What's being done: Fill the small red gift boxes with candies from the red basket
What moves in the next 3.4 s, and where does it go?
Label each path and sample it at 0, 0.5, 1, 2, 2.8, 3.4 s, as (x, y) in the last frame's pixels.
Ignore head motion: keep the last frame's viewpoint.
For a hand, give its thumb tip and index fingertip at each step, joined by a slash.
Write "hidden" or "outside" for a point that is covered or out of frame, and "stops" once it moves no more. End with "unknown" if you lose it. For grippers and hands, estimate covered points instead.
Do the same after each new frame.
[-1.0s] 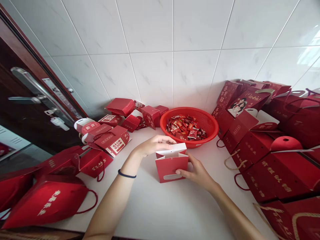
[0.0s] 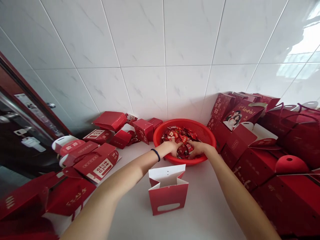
bunch of red candy packets: hidden hidden hidden (194, 137) (199, 135) (201, 134)
left hand: (174, 162)/(182, 145) (177, 160)/(183, 153) (177, 144)/(181, 136) (180, 138)/(183, 129) (180, 157)/(182, 153) (178, 159)/(178, 156)
right hand: (189, 159)/(184, 143) (191, 159)/(186, 154) (188, 140)/(186, 137) (192, 132)/(192, 130) (197, 132)/(200, 129) (201, 131)/(202, 128)

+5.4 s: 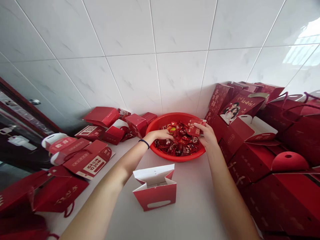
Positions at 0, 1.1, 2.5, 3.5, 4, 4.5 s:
left hand: (173, 141)/(171, 142) (176, 136)/(178, 137) (173, 135)/(178, 132) (175, 149)/(172, 148) (177, 139)/(175, 139) (173, 138)/(177, 139)
right hand: (192, 124)/(196, 121) (193, 123)/(196, 121) (196, 119)/(197, 120) (199, 117)/(197, 120) (204, 118)/(198, 118) (206, 118)/(199, 119)

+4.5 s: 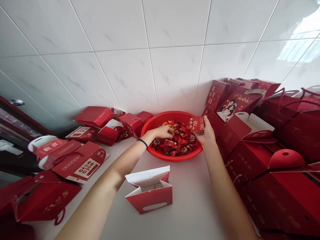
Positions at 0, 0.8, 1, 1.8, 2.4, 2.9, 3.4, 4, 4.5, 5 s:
left hand: (170, 137)/(173, 138) (179, 126)/(186, 126) (179, 127)/(185, 129) (171, 133)/(176, 130) (165, 137)/(170, 133) (163, 140)/(164, 140) (172, 127)/(176, 128) (185, 120)/(183, 119) (184, 148)/(186, 147) (172, 146)/(175, 145)
right hand: (203, 116)/(195, 117) (206, 117)/(200, 117) (206, 115)/(200, 117) (192, 121)/(194, 118) (190, 122)/(192, 120) (188, 122)/(192, 120) (188, 122)/(189, 119) (186, 122)/(189, 120) (192, 118)/(195, 118) (194, 118)/(196, 118)

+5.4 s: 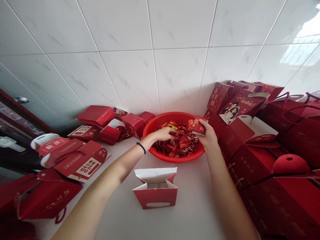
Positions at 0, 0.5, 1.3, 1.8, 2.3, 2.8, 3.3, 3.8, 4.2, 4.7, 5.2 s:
small red gift box with oval window: (155, 190) (155, 190) (155, 190) (155, 190) (155, 190) (155, 190) (155, 190) (155, 190) (158, 190) (160, 180) (160, 180)
bunch of red candy packets: (197, 126) (196, 126) (196, 126) (196, 126) (196, 126) (192, 126) (180, 137) (180, 147) (180, 163) (166, 155) (161, 160)
left hand: (174, 139)/(177, 137) (177, 137)/(181, 133) (177, 158)/(186, 154) (176, 158)/(182, 156) (177, 141)/(182, 141) (177, 126)/(179, 124) (163, 132)/(164, 127) (148, 150)/(151, 137) (150, 175)/(155, 167) (153, 176)/(160, 158) (153, 177)/(154, 166)
right hand: (196, 119)/(198, 119) (197, 120)/(198, 120) (196, 119)/(198, 120) (197, 120)/(198, 119) (197, 120)/(198, 119) (190, 121)/(190, 119) (174, 132)/(176, 127) (176, 140)/(177, 133) (171, 160)/(171, 148) (156, 155)/(159, 149) (153, 162)/(157, 161)

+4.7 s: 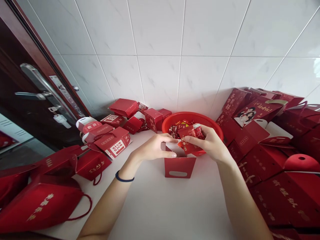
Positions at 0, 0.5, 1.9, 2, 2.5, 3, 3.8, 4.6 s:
small red gift box with oval window: (179, 162) (179, 162) (180, 163) (180, 163) (180, 163) (179, 163) (179, 162) (186, 168)
bunch of red candy packets: (191, 138) (185, 143) (181, 145) (180, 145) (179, 148) hidden hidden hidden
left hand: (177, 156)/(182, 143) (177, 156)/(177, 149) (177, 158)/(180, 146) (177, 158)/(178, 147) (177, 158)/(180, 145) (177, 157)/(181, 143) (177, 145)/(177, 139) (182, 145)/(183, 139)
right hand: (185, 136)/(185, 134) (179, 144)/(182, 144) (178, 143)/(177, 143) (178, 144)/(176, 144) (181, 145)/(180, 146) (183, 148)/(183, 149) (188, 140)/(186, 131) (204, 144)/(201, 150)

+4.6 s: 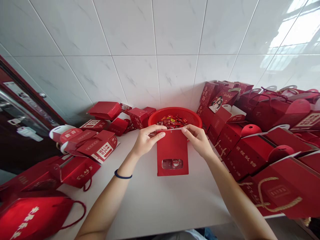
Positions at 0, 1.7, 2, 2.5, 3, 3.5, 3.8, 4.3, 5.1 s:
small red gift box with oval window: (173, 153) hidden hidden hidden (253, 69) (245, 76) (248, 74) (252, 74) (243, 85)
left hand: (166, 133)/(166, 129) (167, 134)/(166, 134) (166, 135)/(167, 135) stops

